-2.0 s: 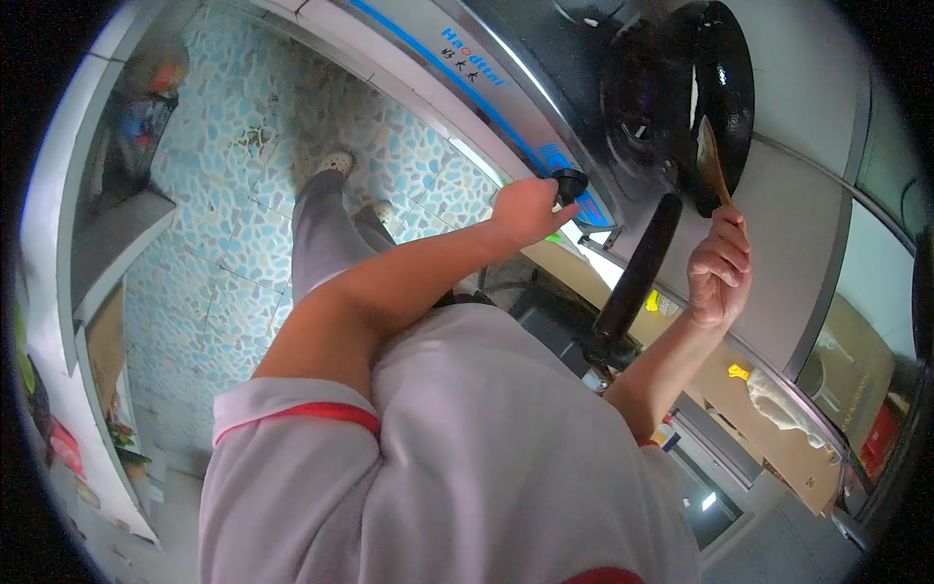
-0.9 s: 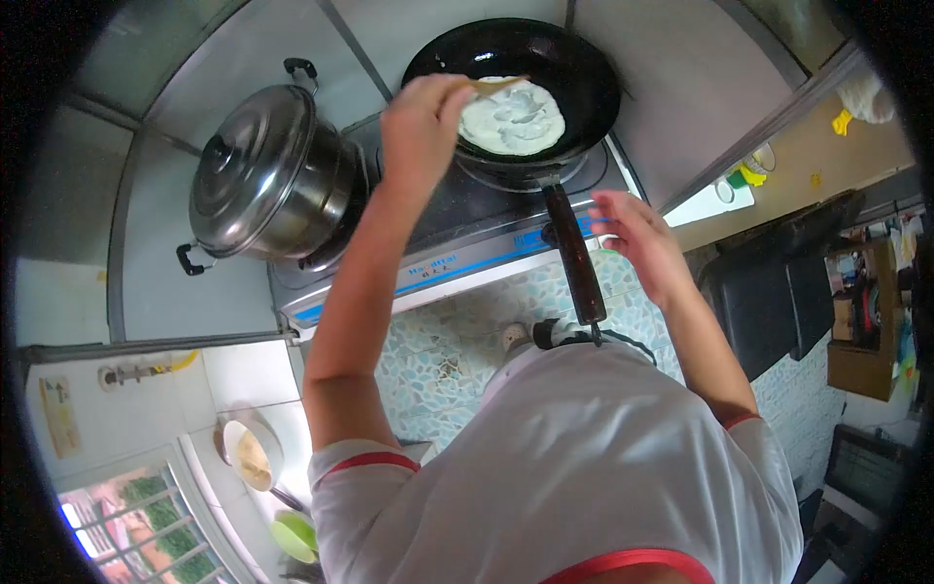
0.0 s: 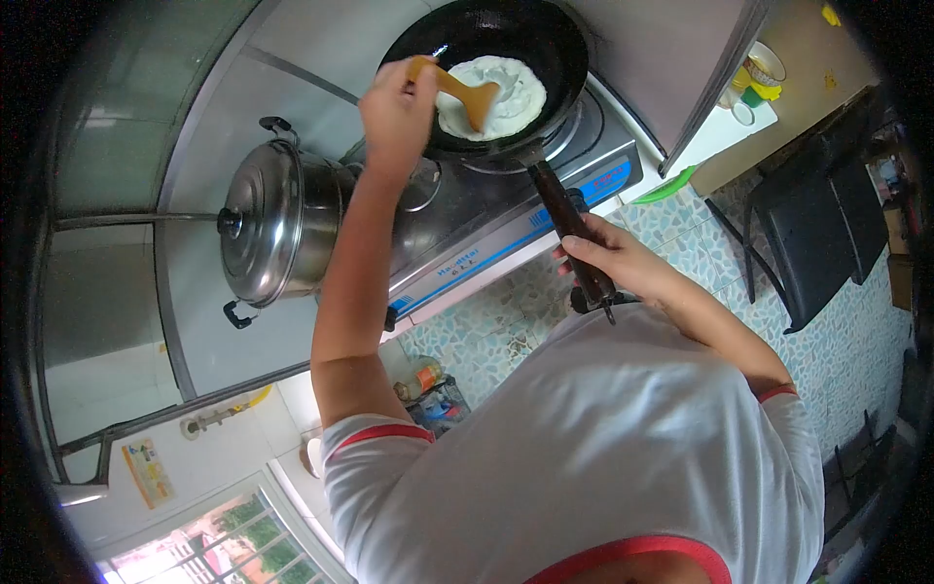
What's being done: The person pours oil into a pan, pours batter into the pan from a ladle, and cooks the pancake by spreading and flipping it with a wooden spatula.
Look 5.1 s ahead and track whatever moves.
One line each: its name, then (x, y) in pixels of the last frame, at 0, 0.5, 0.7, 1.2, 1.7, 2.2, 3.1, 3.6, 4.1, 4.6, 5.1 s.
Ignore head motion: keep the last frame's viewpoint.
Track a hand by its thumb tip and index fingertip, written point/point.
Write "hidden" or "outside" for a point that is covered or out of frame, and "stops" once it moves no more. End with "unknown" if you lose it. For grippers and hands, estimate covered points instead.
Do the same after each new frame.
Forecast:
wooden spatula: (461, 92) (507, 89) (491, 81) (494, 34) (479, 56) (455, 61) (467, 67) (479, 70) (476, 127) (503, 127) (425, 119)
left hand: (432, 76)/(431, 68) (499, 18)/(495, 27) (482, 9)/(475, 23) outside (421, 21)/(423, 28) (395, 42)/(398, 43) (434, 85)/(438, 79) (452, 86)/(450, 90) (434, 135)/(436, 127) (475, 136)/(462, 147) (375, 124)/(392, 109)
right hand: (567, 240)/(559, 236) (579, 257)/(567, 242) (586, 262)/(574, 243) (600, 262)/(587, 237) (593, 259)/(579, 239) (586, 261)/(573, 246) stops

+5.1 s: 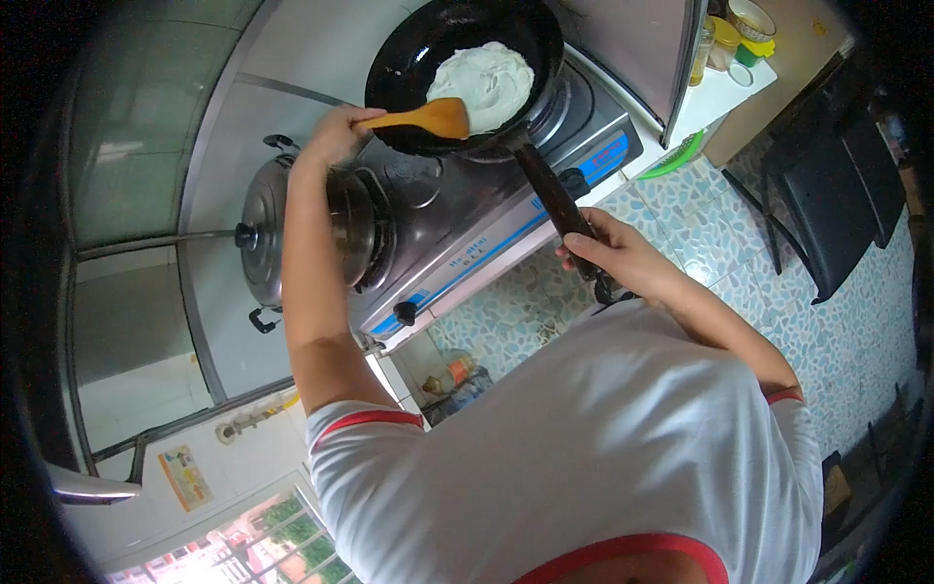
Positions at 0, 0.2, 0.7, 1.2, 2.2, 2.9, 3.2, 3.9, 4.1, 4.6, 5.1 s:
wooden spatula: (416, 118) (405, 77) (474, 121) (475, 96) (464, 76) (466, 108) (479, 71) (455, 41) (423, 60) (416, 78) (429, 119)
black wok with long handle: (464, 77) (462, 73) (463, 75) (466, 68) (462, 75) (466, 71) (472, 68) (481, 62) (473, 62) stops
left hand: (369, 129)/(383, 113) (361, 85)/(374, 73) (451, 137)/(442, 150) (441, 122)/(446, 117) (442, 95)/(439, 94) (468, 79)/(457, 86) (443, 11)/(457, 31) (419, 1)/(415, 7) (371, 27)/(372, 35) (362, 78)/(364, 81) (392, 124)/(368, 138)

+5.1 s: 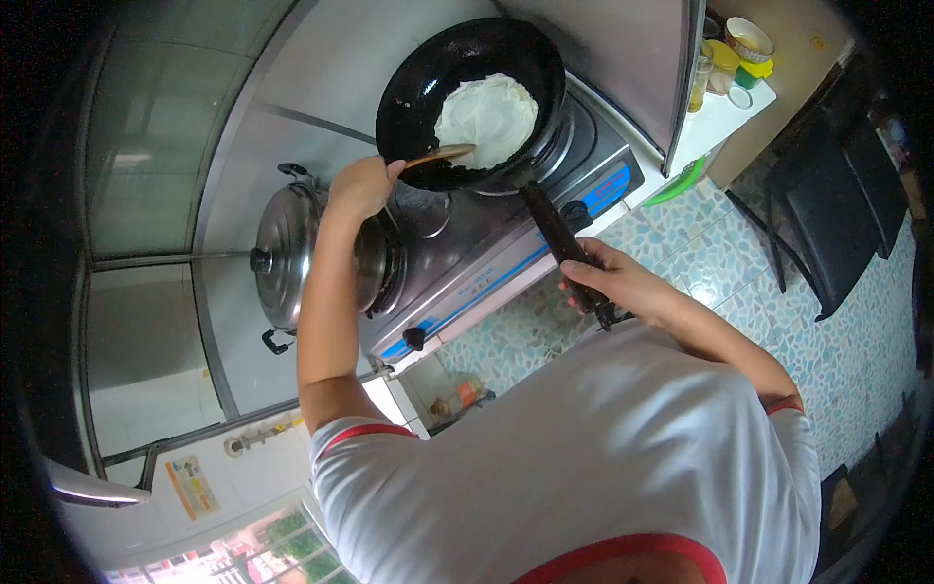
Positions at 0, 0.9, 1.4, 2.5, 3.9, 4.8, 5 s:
wooden spatula: (436, 155) (429, 113) (493, 110) (431, 162) (478, 125) (472, 103) (465, 160)
left hand: (401, 159)/(379, 172) (408, 135)/(409, 131) (463, 124)/(462, 127) (409, 176)/(411, 166) (446, 143)/(450, 135) (457, 122)/(457, 117) (427, 159)/(431, 153)
right hand: (566, 265)/(562, 262) (558, 260)/(556, 260) (558, 259)/(556, 253) (633, 200)/(619, 179) stops

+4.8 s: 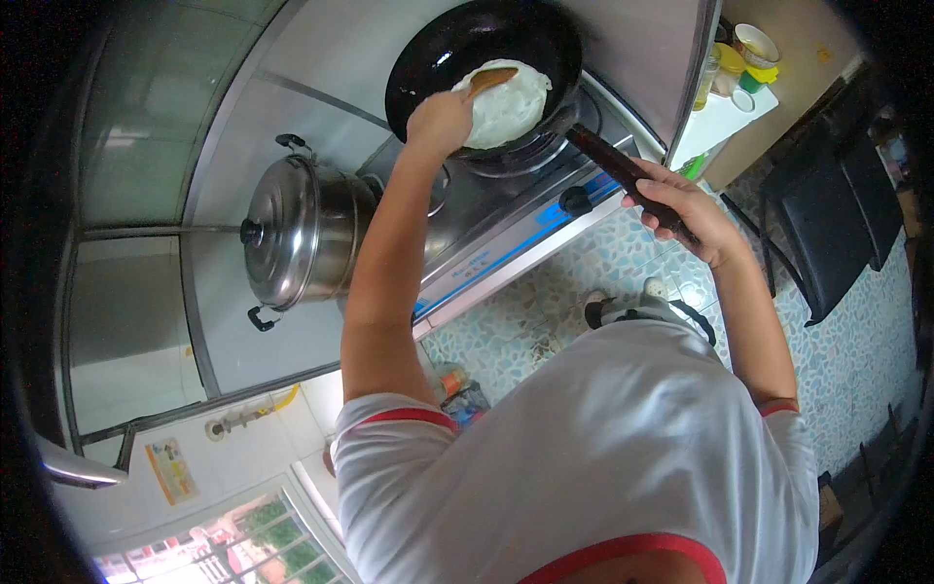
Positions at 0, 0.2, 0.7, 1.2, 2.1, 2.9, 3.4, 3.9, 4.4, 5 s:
wooden spatula: (482, 82) (472, 136) (466, 139) (467, 130) (463, 109) (401, 123) (446, 133) (455, 77) (446, 120) (464, 134)
pale round pancake: (502, 104) (499, 106) (499, 105) (501, 106) (502, 81) (495, 99) (502, 88) stops
left hand: (465, 99)/(465, 95) (434, 132)/(437, 127) (432, 140)/(432, 147) (434, 135)/(439, 131) (438, 123)/(435, 130) (368, 145)/(378, 130) (415, 149)/(417, 140) (431, 90)/(431, 83) (405, 122)/(410, 116) (430, 155)/(428, 154)

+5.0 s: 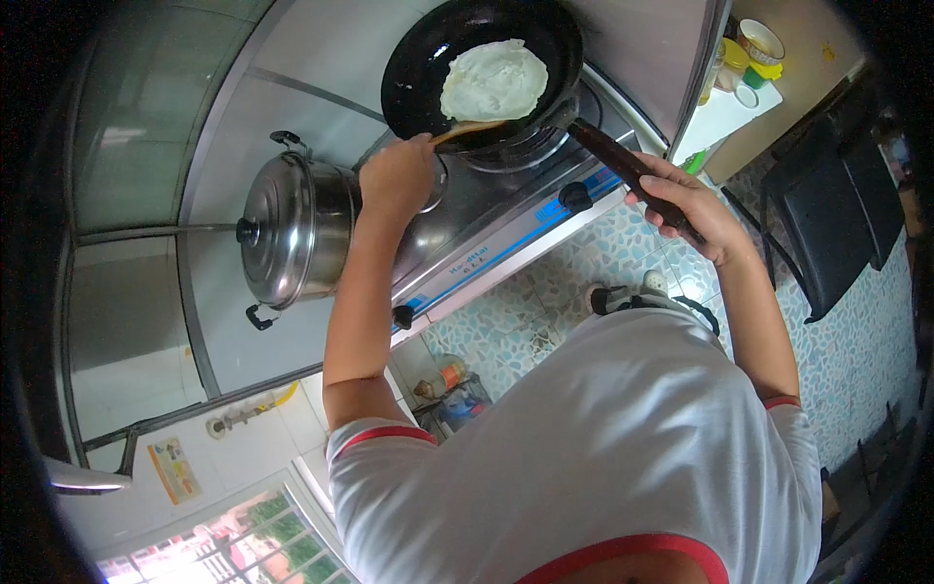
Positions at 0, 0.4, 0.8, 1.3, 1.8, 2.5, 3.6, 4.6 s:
wooden spatula: (461, 130) (459, 117) (449, 109) (460, 58) (461, 109) (477, 106) (488, 117) (463, 125)
pale round pancake: (493, 82) (493, 70) (490, 65) (491, 76) (489, 85) (493, 90) (497, 107) (495, 68)
left hand: (427, 152)/(425, 151) (439, 145)/(432, 145) (432, 137)/(424, 141) (434, 73)/(430, 65) (418, 118)/(422, 114) (433, 123)/(437, 116) (448, 124)/(450, 119) (453, 151)/(437, 162)

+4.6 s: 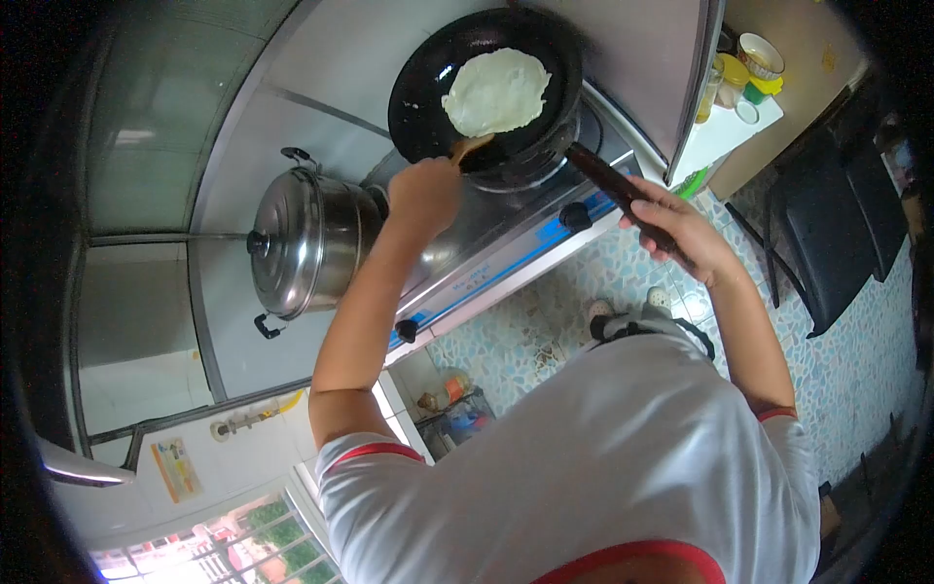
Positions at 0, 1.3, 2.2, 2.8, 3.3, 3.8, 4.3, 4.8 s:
wooden spatula: (466, 147) (484, 115) (486, 109) (451, 134) (504, 115) (428, 122) (497, 124) (433, 114)
pale round pancake: (496, 92) (511, 112) (509, 114) (497, 102) (492, 99) (491, 110) (510, 126) (493, 118)
left hand: (455, 174)/(440, 183) (455, 139)/(459, 134) (456, 129)/(462, 114) (420, 161)/(430, 145) (476, 136)/(479, 130) (403, 143)/(407, 135) (454, 133)/(465, 124) (397, 148)/(409, 149)

